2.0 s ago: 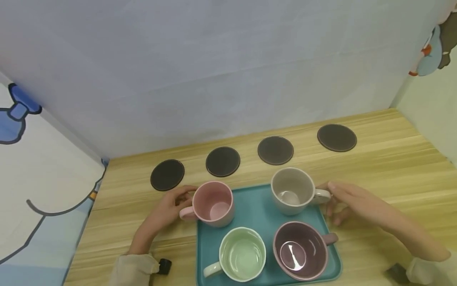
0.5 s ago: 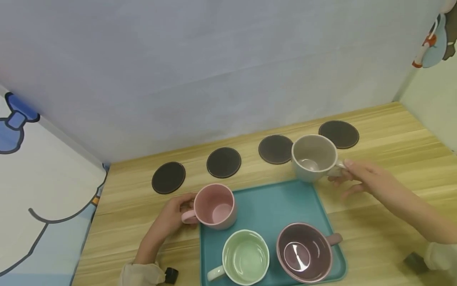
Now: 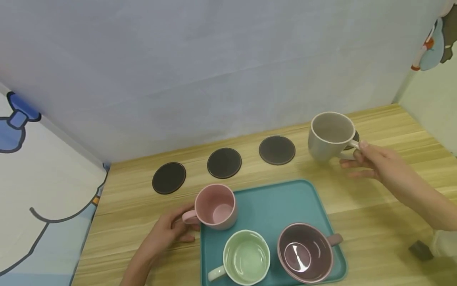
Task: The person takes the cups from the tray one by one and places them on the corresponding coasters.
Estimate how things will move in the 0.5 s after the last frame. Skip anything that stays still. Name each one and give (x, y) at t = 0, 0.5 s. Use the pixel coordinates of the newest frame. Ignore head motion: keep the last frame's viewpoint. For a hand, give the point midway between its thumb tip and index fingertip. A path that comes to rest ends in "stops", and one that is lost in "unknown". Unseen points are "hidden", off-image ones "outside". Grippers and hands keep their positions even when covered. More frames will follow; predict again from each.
beige cup: (331, 136) (338, 126)
left hand: (195, 210) (198, 220)
right hand: (350, 157) (350, 146)

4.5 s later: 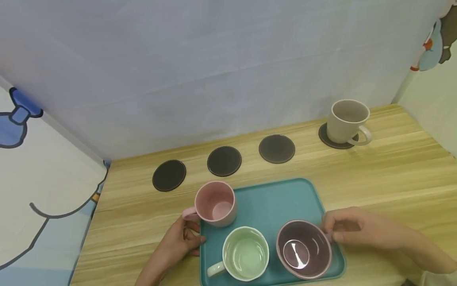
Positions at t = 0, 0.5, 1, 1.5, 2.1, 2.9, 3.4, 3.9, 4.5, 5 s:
dark purple cup: (304, 249) (302, 244) (298, 224) (300, 194) (299, 162) (286, 136) (280, 132) (279, 133) stops
right hand: (324, 233) (323, 227) (319, 214) (321, 197) (312, 176) (289, 150) (282, 145) (279, 147) (276, 151) (274, 153)

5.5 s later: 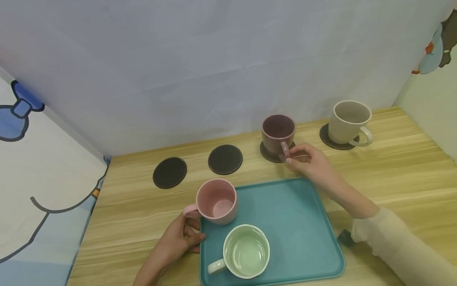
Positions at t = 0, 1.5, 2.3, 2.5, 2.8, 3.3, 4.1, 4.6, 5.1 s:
pink cup: (216, 202) (216, 202) (217, 201) (218, 201) (220, 201) (222, 197) (214, 150) (217, 142) (218, 145)
left hand: (203, 223) (197, 212) (198, 211) (200, 214) (199, 221) (198, 217) (205, 174) (212, 162) (216, 162)
right hand: (281, 157) (302, 181) stops

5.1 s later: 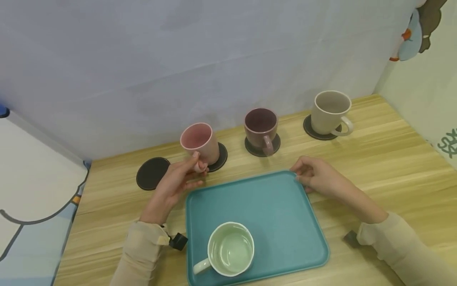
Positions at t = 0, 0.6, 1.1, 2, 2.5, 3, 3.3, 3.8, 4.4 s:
light green cup: (231, 249) (231, 249) (231, 249) (231, 249) (231, 249) (231, 249) (231, 248) (232, 249) (199, 219)
left hand: (199, 161) (205, 161) (197, 169) (195, 218) (197, 245) (202, 264) (202, 263) (198, 262) (167, 236)

